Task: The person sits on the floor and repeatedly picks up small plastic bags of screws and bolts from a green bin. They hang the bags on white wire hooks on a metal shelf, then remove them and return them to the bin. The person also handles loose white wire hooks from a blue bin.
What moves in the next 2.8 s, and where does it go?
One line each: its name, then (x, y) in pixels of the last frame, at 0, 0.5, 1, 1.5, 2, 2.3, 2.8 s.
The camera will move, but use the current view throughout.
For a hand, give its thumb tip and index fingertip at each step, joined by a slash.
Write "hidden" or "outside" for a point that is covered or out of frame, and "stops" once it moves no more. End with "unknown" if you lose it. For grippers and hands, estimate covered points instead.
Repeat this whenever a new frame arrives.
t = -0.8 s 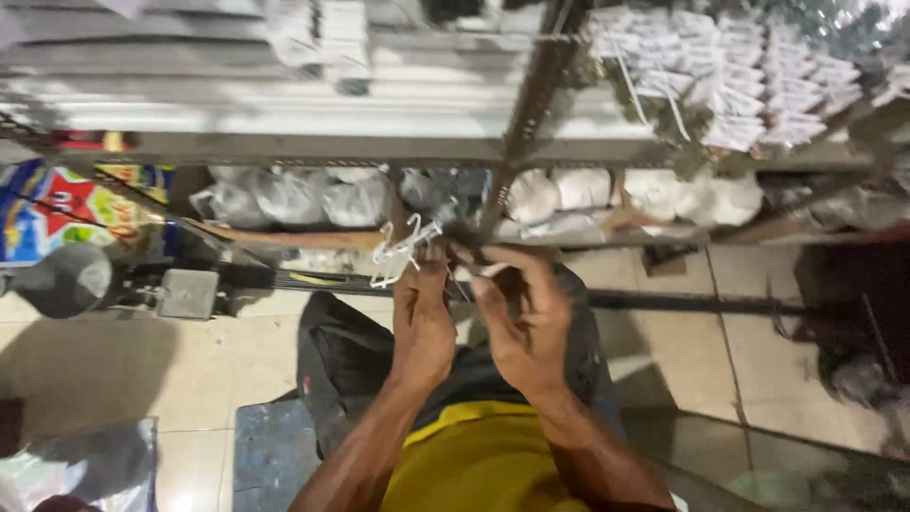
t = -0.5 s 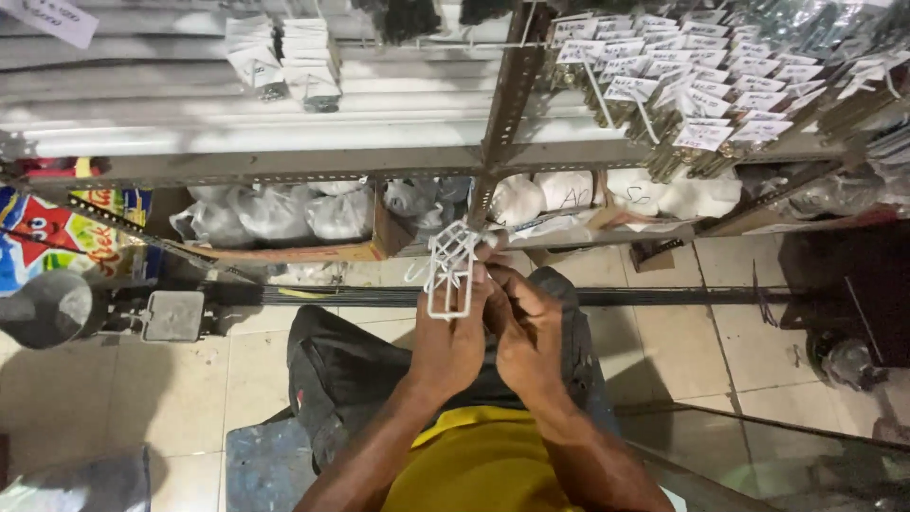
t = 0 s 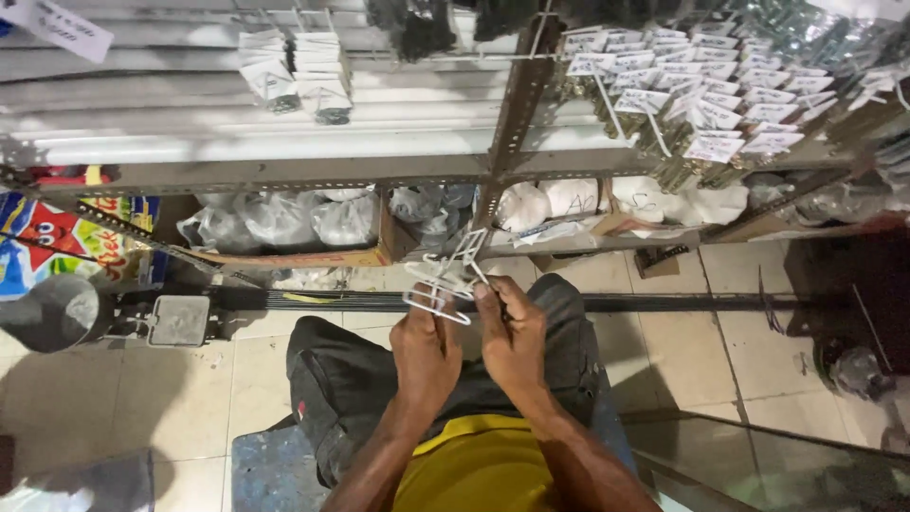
bunch of white wire hooks: (439, 286) (422, 338) (415, 352) (425, 362) (361, 327) (362, 331) (354, 336)
single white wire hook: (475, 266) (462, 296) (464, 282) (473, 290) (459, 331) (449, 345) (457, 299)
left hand: (444, 310)/(445, 291) (432, 351)/(442, 369) (427, 355)/(459, 382) (438, 360)/(446, 381) (422, 326)/(418, 322) (420, 318)/(417, 313) (393, 325)/(393, 313)
right hand: (487, 285)/(469, 292) (470, 317)/(466, 318) (467, 302)/(469, 318) (460, 318)/(456, 324) (463, 354)/(465, 383) (466, 333)/(456, 360) (435, 284)/(426, 281)

